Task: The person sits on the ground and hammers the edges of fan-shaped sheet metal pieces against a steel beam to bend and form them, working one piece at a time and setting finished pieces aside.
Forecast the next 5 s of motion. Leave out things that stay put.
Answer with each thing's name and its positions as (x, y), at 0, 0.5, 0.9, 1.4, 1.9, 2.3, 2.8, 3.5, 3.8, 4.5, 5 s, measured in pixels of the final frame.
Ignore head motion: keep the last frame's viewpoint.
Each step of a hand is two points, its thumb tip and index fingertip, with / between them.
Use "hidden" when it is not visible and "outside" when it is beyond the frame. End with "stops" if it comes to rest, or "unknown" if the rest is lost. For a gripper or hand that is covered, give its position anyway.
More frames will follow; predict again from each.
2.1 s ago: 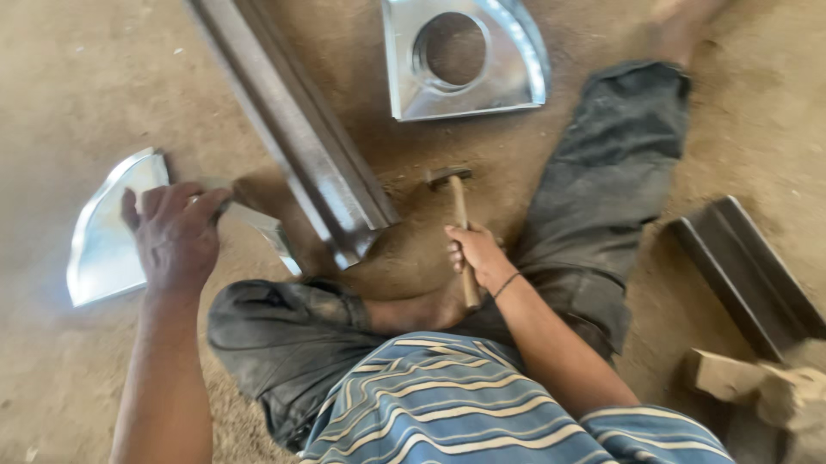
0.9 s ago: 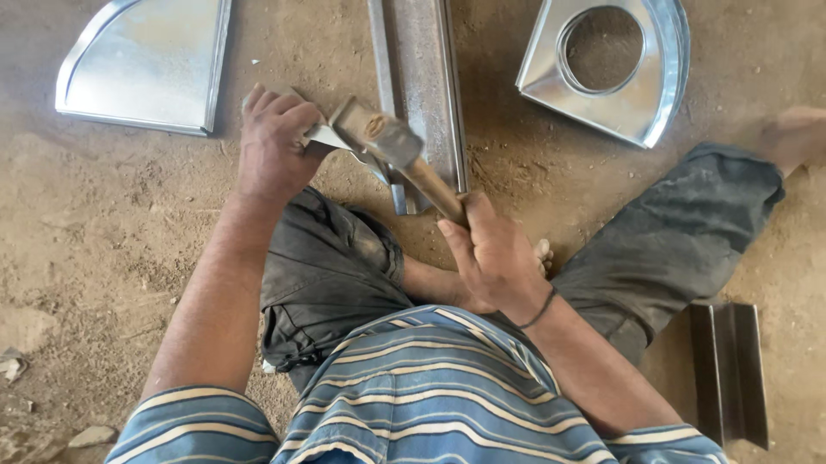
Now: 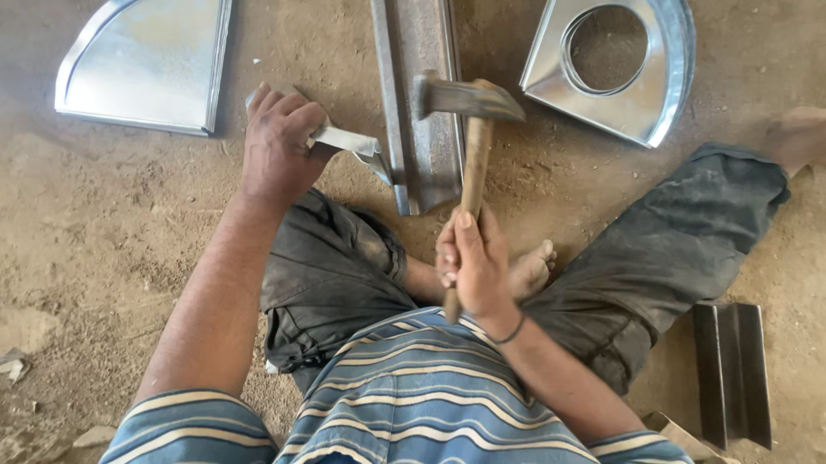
wooden-handled hammer: (475, 168) (431, 186) (458, 194) (521, 217) (516, 232) (516, 232) (516, 232) (517, 219) (559, 241) (619, 430) hidden
fan-shaped metal sheet with round hole: (338, 142) (340, 137) (345, 136) (391, 134) (383, 121) (389, 111) (386, 108) (376, 112) (370, 114) hidden hidden
stack of fan-shaped metal sheets with round holes: (609, 57) (609, 57) (609, 57) (609, 57) (609, 57) (621, 38) (654, 4) stops
left hand: (346, 142)/(320, 129) (344, 137)/(326, 114) (340, 137)/(322, 118) (403, 122)/(402, 87) (496, 161)/(455, 102) (465, 158)/(447, 103) (466, 158)/(448, 108) (357, 157)/(366, 158) (345, 116)/(361, 112) (479, 117)/(491, 117) outside
right hand: (464, 213)/(451, 227) (421, 222)/(420, 239) (448, 224)/(449, 235) (502, 239)/(525, 223) (573, 143)/(557, 146) (593, 71)/(583, 71) (606, 96)/(592, 99) (505, 217)/(525, 189) (551, 240)/(551, 218) (649, 375)/(646, 358) (607, 366)/(614, 363)

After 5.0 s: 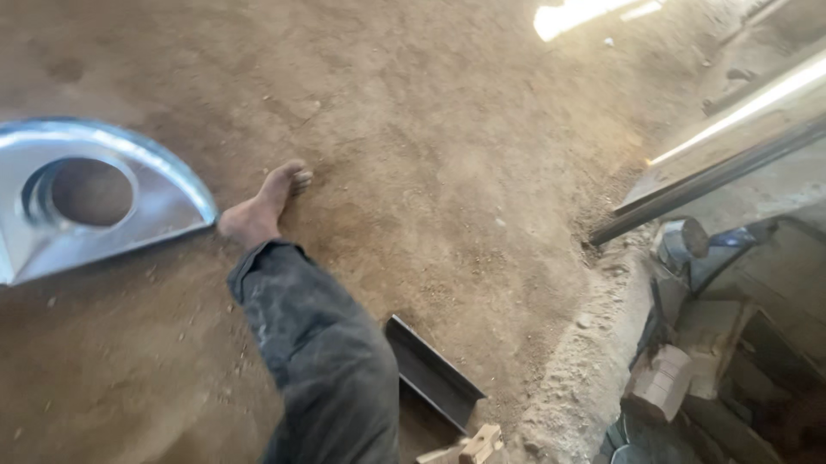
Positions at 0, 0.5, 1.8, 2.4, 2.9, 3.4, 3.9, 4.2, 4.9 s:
wooden-handled hammer: hidden hidden outside outside outside outside outside outside (118, 383)
left hand: (256, 166)/(275, 169) (261, 153)/(282, 161) outside outside outside outside outside outside outside
right hand: (381, 443)/(385, 431) (371, 443)/(376, 430) outside/(80, 439) outside outside outside/(122, 446) outside outside (126, 455)/outside

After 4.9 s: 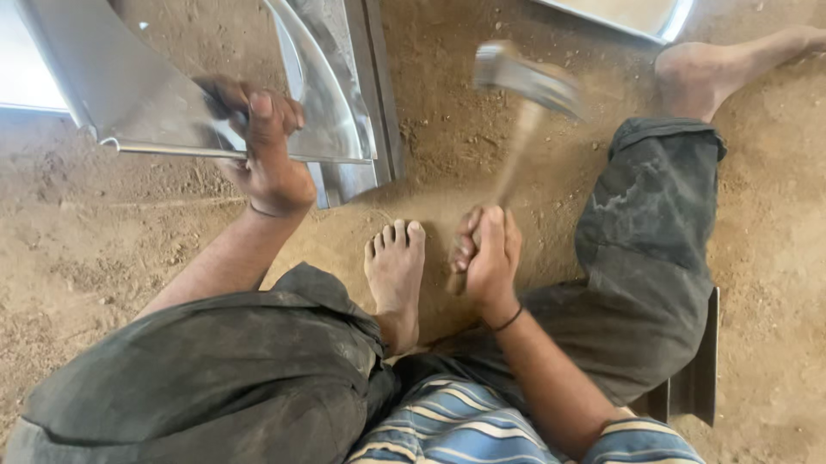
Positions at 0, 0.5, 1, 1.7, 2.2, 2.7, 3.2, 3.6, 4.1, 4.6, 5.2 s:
wooden-handled hammer: (514, 155) (441, 196) (419, 204) (416, 196) (433, 220) (433, 184) (456, 210) (449, 207) (451, 189) (416, 205) (451, 206)
fan-shaped metal sheet with round hole: (200, 58) (190, 25) (187, 16) (192, 30) (196, 50) (209, 54) (213, 70) (226, 64) (225, 74) (237, 83) (241, 84)
left hand: (269, 100)/(245, 102) (264, 102)/(231, 95) (261, 109)/(240, 107) (244, 110)/(225, 97) (228, 113)/(237, 129) (238, 135)/(227, 135) (230, 127)/(239, 152) (238, 138)/(236, 149) (226, 144)/(230, 162) (233, 154)/(232, 160) (225, 142)/(230, 154)
right hand: (484, 215)/(465, 233) (441, 222)/(429, 249) (433, 230)/(428, 250) (444, 219)/(429, 245) (426, 236)/(418, 257) (449, 202)/(441, 220) (447, 237)/(430, 252) (450, 237)/(436, 241) (443, 227)/(430, 251) (433, 244)/(421, 259) (448, 227)/(430, 245)

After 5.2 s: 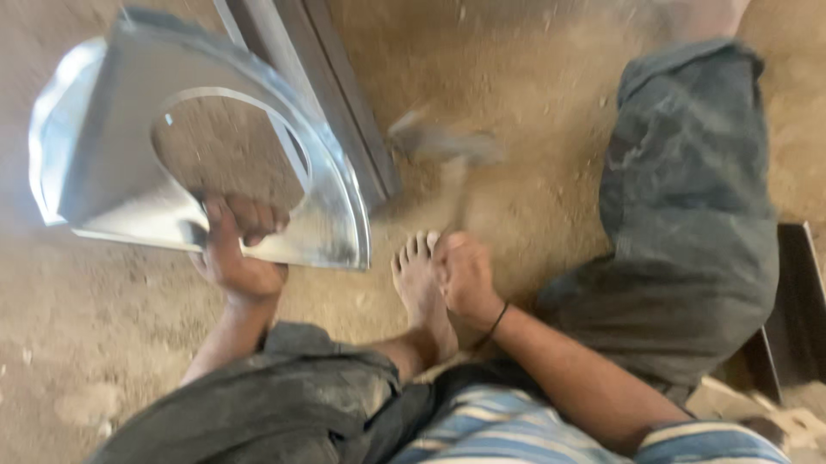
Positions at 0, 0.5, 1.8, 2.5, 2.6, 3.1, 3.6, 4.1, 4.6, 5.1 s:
wooden-handled hammer: (454, 206) (445, 181) (447, 202) (444, 218) (415, 230) (417, 234) (430, 229) (430, 198) (477, 171) (428, 222)
fan-shaped metal sheet with round hole: (217, 155) (206, 150) (176, 157) (173, 171) (168, 162) (172, 176) (191, 160) (215, 170) (219, 178) (224, 182)
left hand: (215, 207)/(225, 216) (208, 213)/(225, 225) (215, 216)/(223, 206) (234, 226)/(208, 192) (226, 230)/(217, 210) (239, 227)/(231, 218) (221, 215)/(221, 219) (215, 222)/(225, 216) (215, 220)/(232, 219) (214, 229)/(228, 226)
right hand: (454, 229)/(444, 249) (451, 220)/(442, 252) (449, 239)/(442, 267) (442, 243)/(438, 271) (430, 252)/(427, 272) (429, 257)/(429, 283) (435, 248)/(435, 275) (450, 240)/(448, 267) (467, 220)/(455, 246) (439, 249)/(435, 275)

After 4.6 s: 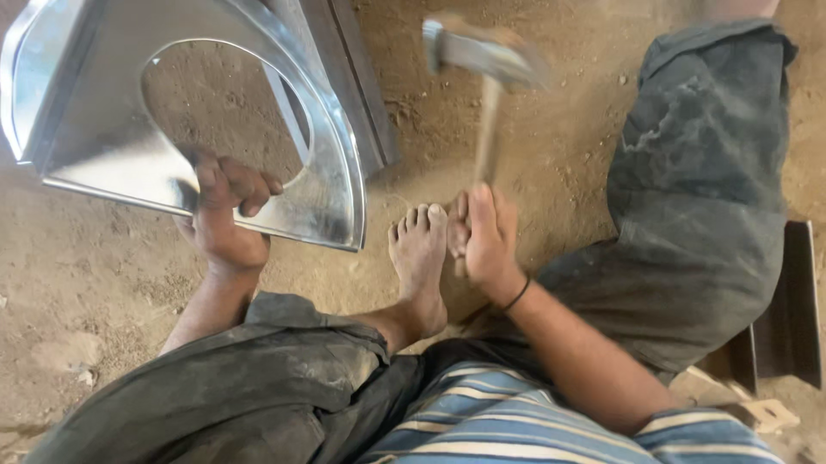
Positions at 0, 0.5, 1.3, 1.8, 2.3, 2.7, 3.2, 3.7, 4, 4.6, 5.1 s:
wooden-handled hammer: (487, 142) (430, 192) (444, 148) (414, 197) (471, 169) (476, 152) (413, 185) (468, 134) (445, 159) (431, 187) (406, 204)
fan-shaped metal sheet with round hole: (213, 122) (218, 128) (223, 138) (225, 140) (224, 152) (229, 150) (228, 145) (216, 135) (213, 129) (206, 124) (217, 139)
left hand: (207, 168)/(225, 169) (206, 179)/(221, 177) (203, 180)/(223, 191) (206, 192)/(218, 183) (216, 197)/(235, 210) (209, 196)/(227, 186) (212, 196)/(222, 186) (213, 183)/(230, 197) (214, 187)/(232, 197) (210, 199)/(230, 198) (199, 195)/(215, 190)
right hand: (471, 192)/(456, 219) (439, 221)/(433, 247) (454, 201)/(449, 228) (437, 214)/(431, 242) (462, 222)/(449, 250) (463, 198)/(453, 231) (432, 209)/(432, 235) (461, 184)/(444, 218) (449, 201)/(437, 234) (438, 220)/(431, 249) (429, 224)/(426, 255)

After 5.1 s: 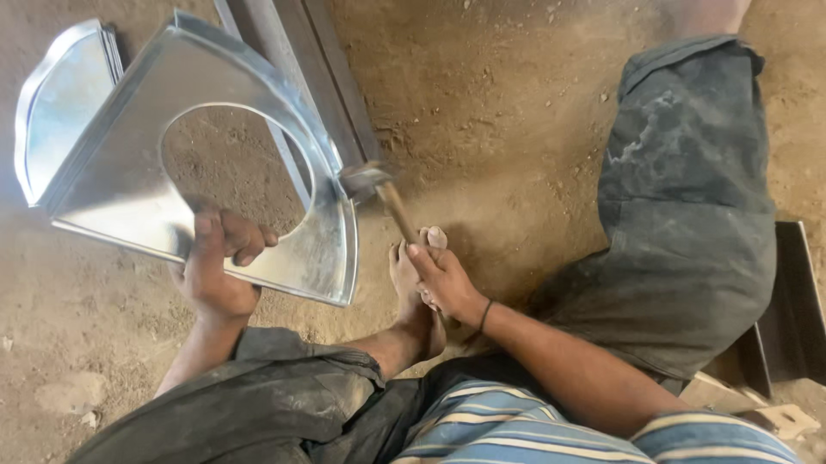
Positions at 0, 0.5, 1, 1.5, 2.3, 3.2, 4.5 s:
wooden-handled hammer: (404, 226) (429, 181) (471, 165) (408, 210) (429, 199) (405, 193) (428, 170)
fan-shaped metal sheet with round hole: (219, 171) (227, 166) (233, 191) (228, 183) (217, 174) (232, 198) (224, 182)
left hand: (202, 225)/(217, 219) (211, 216)/(229, 221) (207, 223)/(227, 238) (208, 226)/(222, 213) (206, 219)/(222, 224) (206, 228)/(223, 233) (194, 215)/(215, 225)
right hand: (427, 244)/(426, 275) (445, 232)/(443, 259) (458, 213)/(447, 243) (426, 220)/(425, 252) (434, 228)/(433, 260) (409, 222)/(421, 233) (430, 205)/(422, 241)

